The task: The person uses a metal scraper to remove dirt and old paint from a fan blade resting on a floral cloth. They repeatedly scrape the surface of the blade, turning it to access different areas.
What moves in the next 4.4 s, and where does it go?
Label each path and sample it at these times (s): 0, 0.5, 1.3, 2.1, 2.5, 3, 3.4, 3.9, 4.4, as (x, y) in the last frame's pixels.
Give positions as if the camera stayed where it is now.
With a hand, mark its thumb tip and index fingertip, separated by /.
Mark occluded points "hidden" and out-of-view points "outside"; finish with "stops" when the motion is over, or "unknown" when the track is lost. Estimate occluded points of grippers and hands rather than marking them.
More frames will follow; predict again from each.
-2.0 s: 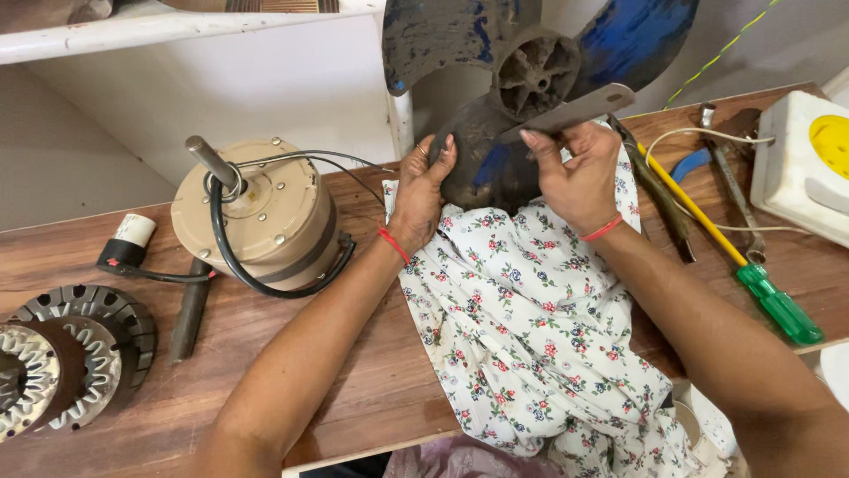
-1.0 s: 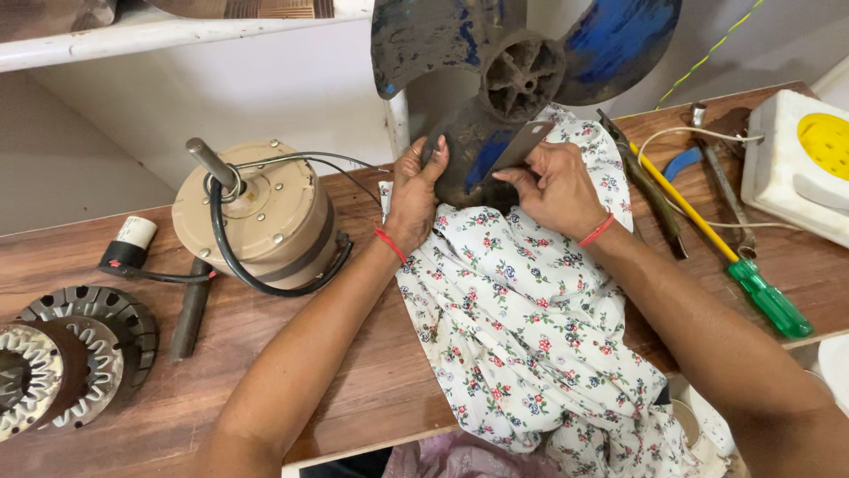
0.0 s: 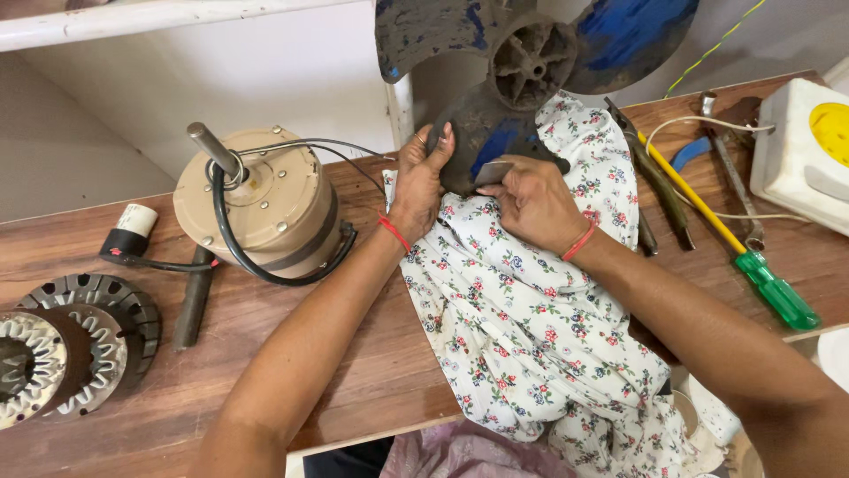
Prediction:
dirty blue three-blade fan propeller: (532, 64) (536, 67) (533, 70) (536, 63) (516, 34) (528, 62) stops
flat metal scraper: (492, 174) (493, 179) (492, 180) (605, 84) (576, 116) (572, 117) (551, 124) (583, 110) (505, 180)
left hand: (448, 134)/(458, 134) (450, 136)/(460, 136) (453, 135)/(457, 129) (474, 154)/(466, 131) (464, 138)/(453, 113) (465, 148)/(455, 127) stops
right hand: (500, 192)/(515, 200) (494, 196)/(493, 192) (502, 194)/(517, 196) (554, 116)/(556, 117) (539, 145)/(542, 140) (538, 137)/(538, 128) (531, 148)/(531, 144) (541, 128)/(543, 128) (508, 192)/(504, 193)

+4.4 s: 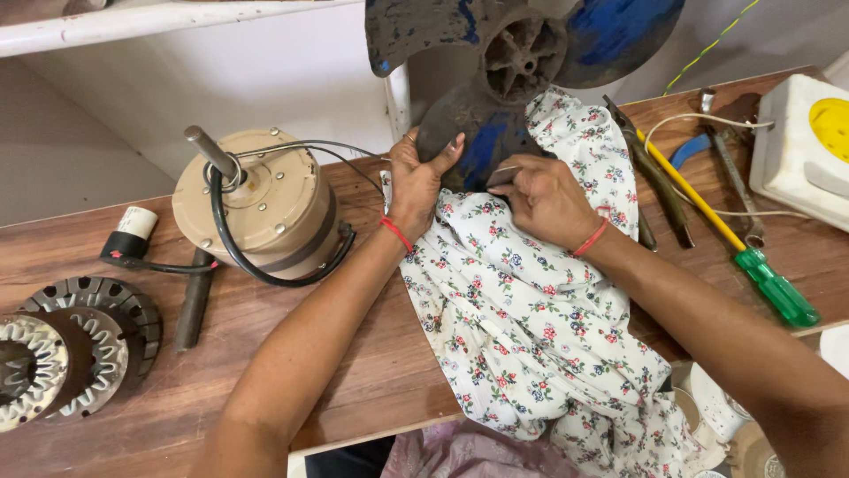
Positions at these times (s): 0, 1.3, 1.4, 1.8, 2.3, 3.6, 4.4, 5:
flat metal scraper: (503, 177) (547, 141) (546, 145) (528, 152) (567, 118) (616, 84) (597, 96) (607, 53)
right hand: (505, 189)/(501, 190) (529, 147)/(527, 148) (530, 150)/(524, 151) (524, 168)/(543, 176) (530, 131)/(531, 135) (559, 117)/(556, 112) (570, 124)/(569, 126) (561, 86)/(580, 82)

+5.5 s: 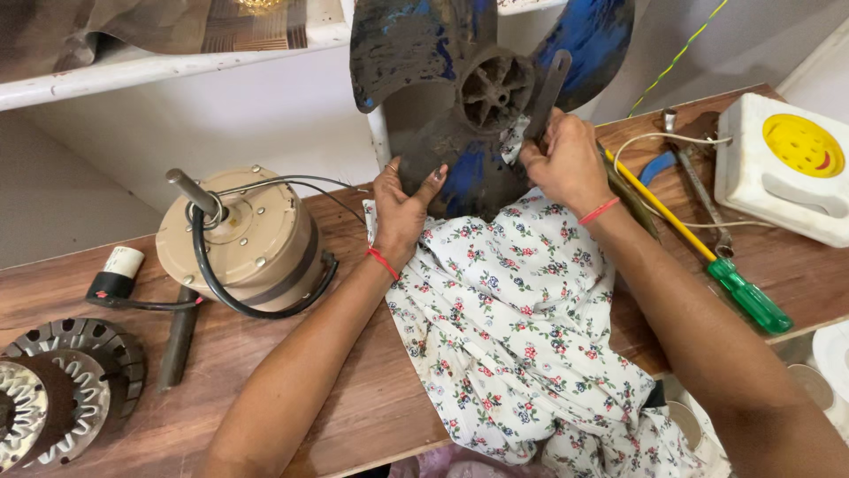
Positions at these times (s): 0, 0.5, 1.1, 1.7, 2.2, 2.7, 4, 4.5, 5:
flat metal scraper: (545, 101) (568, 85) (556, 110) (542, 111) (557, 127) (573, 118) (521, 162) (537, 158) (535, 159)
right hand: (527, 145)/(545, 143) (525, 117)/(544, 118) (543, 149)/(552, 139) (531, 153)/(545, 147) (551, 163)/(560, 154) (548, 156)/(553, 157) (513, 184)/(509, 181) (517, 174)/(512, 171) (513, 174)/(508, 172)

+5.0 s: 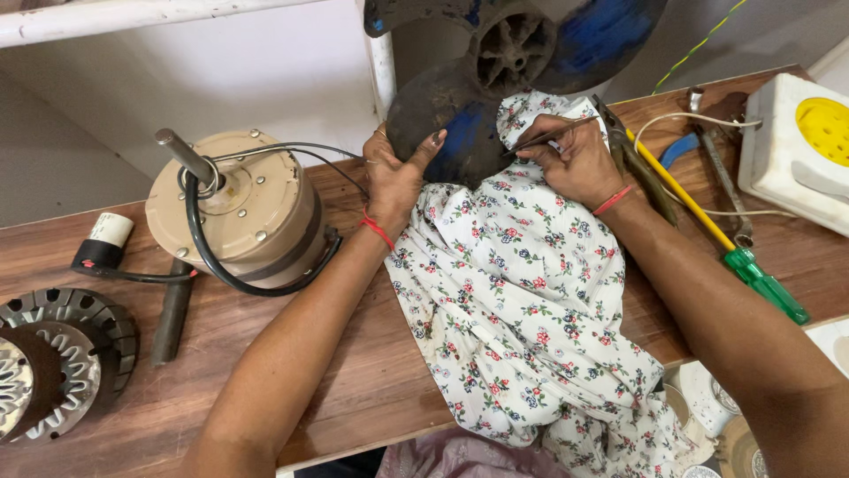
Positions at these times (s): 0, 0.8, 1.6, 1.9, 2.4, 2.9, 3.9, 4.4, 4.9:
flat metal scraper: (550, 135) (583, 105) (546, 135) (535, 137) (535, 131) (511, 153) (549, 115) (510, 147) (524, 134)
right hand: (526, 152)/(521, 149) (543, 139)/(541, 137) (527, 153)/(524, 152) (526, 161)/(524, 156) (517, 144)/(523, 148) (513, 170)/(520, 172) (517, 144)/(515, 139) (505, 162)/(499, 163) (496, 147)/(497, 145)

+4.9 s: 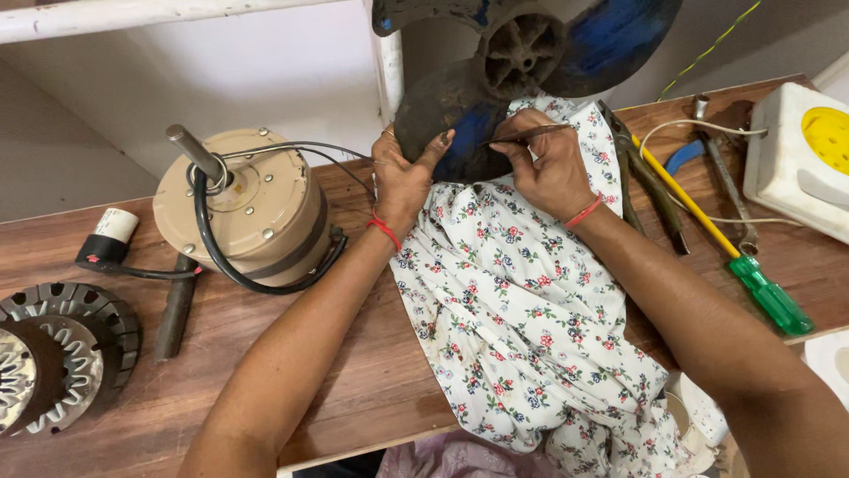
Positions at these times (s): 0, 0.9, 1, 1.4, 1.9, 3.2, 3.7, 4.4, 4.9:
dirty blue three-blade fan propeller: (523, 52) (549, 26) (538, 14) (533, 29) (534, 33) (521, 49) (536, 55) (535, 62) (514, 51)
flat metal scraper: (528, 134) (561, 120) (548, 146) (531, 172) (511, 184) (565, 103) (526, 111) (469, 192) (466, 193)
left hand: (449, 136)/(439, 121) (453, 114)/(440, 94) (447, 109)/(436, 93) (444, 112)/(432, 97) (443, 118)/(433, 102) (430, 120)/(411, 108) (436, 124)/(413, 125) (436, 134)/(420, 118) (421, 129)/(411, 113)
right hand: (501, 146)/(502, 145) (525, 151)/(517, 136) (521, 153)/(510, 138) (501, 185)/(494, 173) (516, 201)/(489, 179) (526, 145)/(528, 142) (522, 162)/(521, 137) (507, 191)/(505, 173) (514, 178)/(505, 168)

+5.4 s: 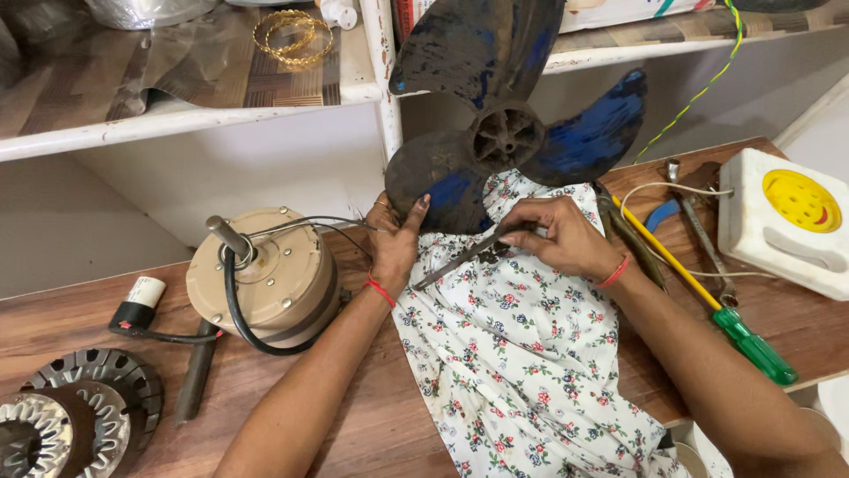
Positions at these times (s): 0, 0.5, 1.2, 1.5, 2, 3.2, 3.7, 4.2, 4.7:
flat metal scraper: (468, 255) (461, 263) (515, 189) (517, 207) (514, 203) (530, 215) (544, 208) (577, 197) (529, 208)
right hand: (509, 239)/(502, 233) (505, 251)/(508, 221) (507, 210)/(511, 200) (519, 214)/(527, 210) (534, 220)/(519, 198) (529, 218)/(531, 215) (557, 200)/(556, 205) (578, 193)/(578, 184) (533, 213)/(520, 196)

